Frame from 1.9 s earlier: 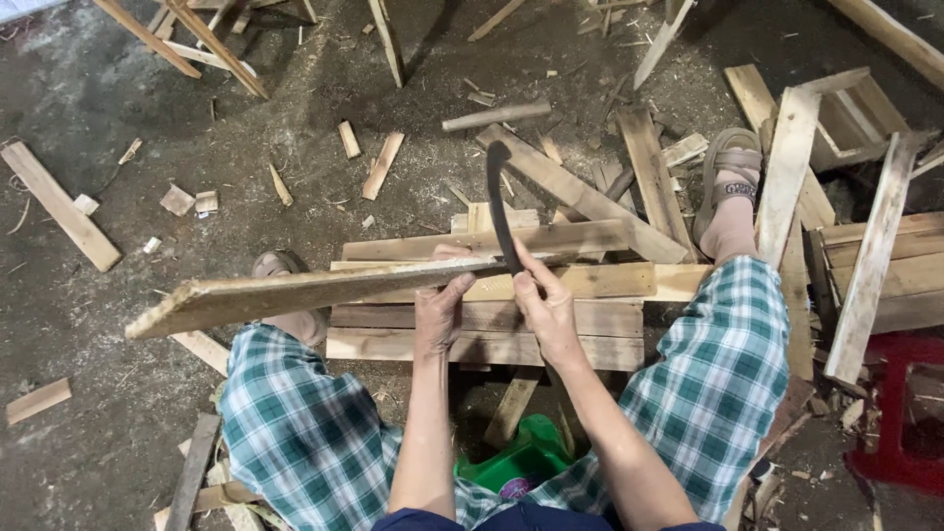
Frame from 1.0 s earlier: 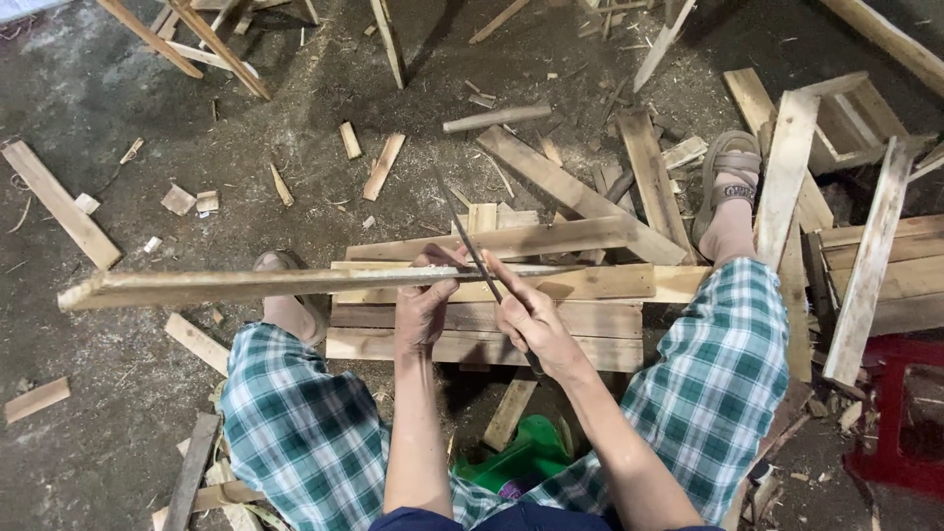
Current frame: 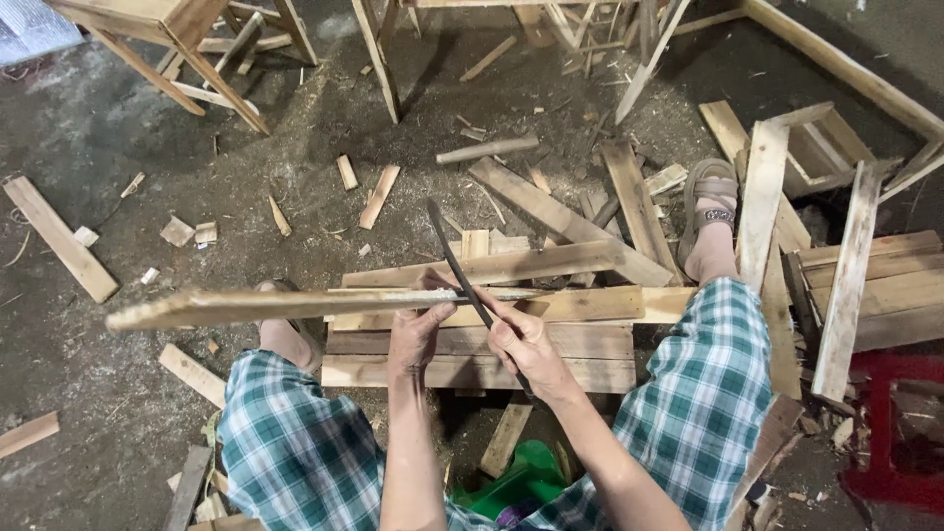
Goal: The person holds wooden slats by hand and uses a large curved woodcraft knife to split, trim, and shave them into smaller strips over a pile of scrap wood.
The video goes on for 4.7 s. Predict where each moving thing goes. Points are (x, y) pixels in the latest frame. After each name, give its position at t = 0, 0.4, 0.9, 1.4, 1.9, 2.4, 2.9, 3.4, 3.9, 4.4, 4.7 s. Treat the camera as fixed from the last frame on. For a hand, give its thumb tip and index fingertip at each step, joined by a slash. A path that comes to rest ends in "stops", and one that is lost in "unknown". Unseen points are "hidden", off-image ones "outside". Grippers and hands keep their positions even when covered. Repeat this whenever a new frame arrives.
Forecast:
curved black knife: (475, 301) (482, 293) (479, 289) (495, 284) (576, 267) (582, 280) (489, 329) (539, 287) (574, 278) (523, 302) (523, 299)
long thin wooden slat: (376, 301) (391, 304) (386, 314) (416, 331) (363, 330) (363, 320) (342, 342) (368, 341) (406, 288) (390, 276) (369, 264)
left hand: (460, 304)/(447, 297) (470, 302)/(462, 304) (466, 299)/(463, 297) (467, 305)/(466, 297) (353, 342)/(364, 334) (363, 327)/(351, 322) (394, 342)/(389, 328) (373, 347)/(373, 337) (397, 284)/(404, 282) (409, 280)/(401, 279) (382, 267)/(378, 280)
right hand: (493, 322)/(478, 293) (495, 320)/(486, 289) (497, 319)/(483, 288) (507, 302)/(497, 275) (575, 279)/(578, 251) (579, 287)/(577, 259) (501, 332)/(482, 302) (542, 298)/(542, 270) (578, 289)/(573, 279) (535, 308)/(523, 338) (532, 309)/(512, 318)

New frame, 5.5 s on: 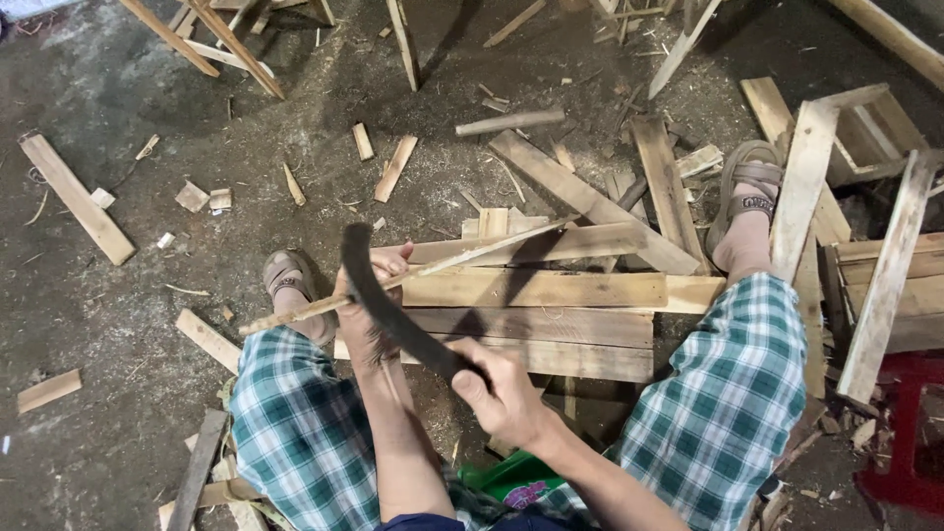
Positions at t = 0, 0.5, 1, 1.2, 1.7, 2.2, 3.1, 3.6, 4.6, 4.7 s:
curved black knife: (425, 348) (470, 299) (484, 289) (488, 291) (468, 312) (481, 302) (496, 295) (504, 286) (547, 275) (545, 276)
long thin wooden slat: (428, 268) (422, 277) (425, 264) (430, 268) (434, 267) (441, 254) (454, 257) (454, 257) (455, 270) (459, 264)
left hand: (370, 279)/(374, 272) (391, 286)/(375, 286) (369, 287)/(365, 282) (355, 282)/(368, 274) (351, 269)/(369, 271) (368, 268)/(389, 269) (378, 276)/(394, 272) (376, 274)/(391, 273) (483, 261)/(464, 241) (478, 260)/(463, 253)
right hand: (457, 373)/(435, 357) (489, 330)/(471, 326) (493, 316)/(479, 315) (505, 315)/(487, 316) (486, 328)/(477, 329) (497, 322)/(485, 325) (507, 313)/(500, 322) (509, 305)/(503, 316) (553, 286)/(535, 293) (548, 288)/(533, 297)

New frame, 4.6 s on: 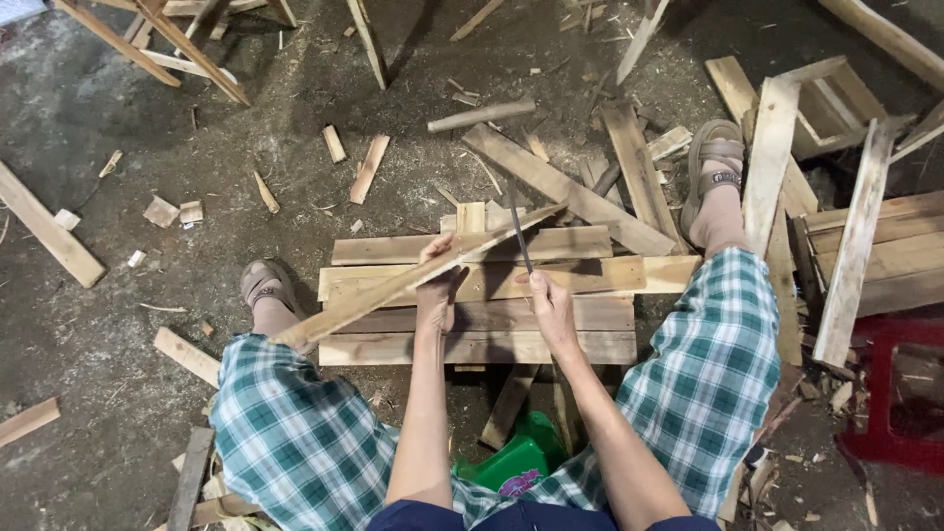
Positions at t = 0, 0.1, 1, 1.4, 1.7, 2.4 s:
curved black knife: (528, 265) (526, 267) (528, 254) (544, 247) (518, 256) (528, 248)
long thin wooden slat: (435, 267) (439, 261) (416, 267) (393, 261) (406, 249) (423, 277)
left hand: (463, 256)/(442, 238) (458, 256)/(442, 250) (407, 272)/(400, 264) (370, 273)/(378, 265) (375, 268)/(379, 262) (427, 277)/(423, 265)
right hand: (534, 277)/(517, 285) (530, 278)/(515, 289) (532, 277)/(521, 273) (551, 267)/(538, 267) (531, 274)/(515, 278) (539, 266)/(533, 238)

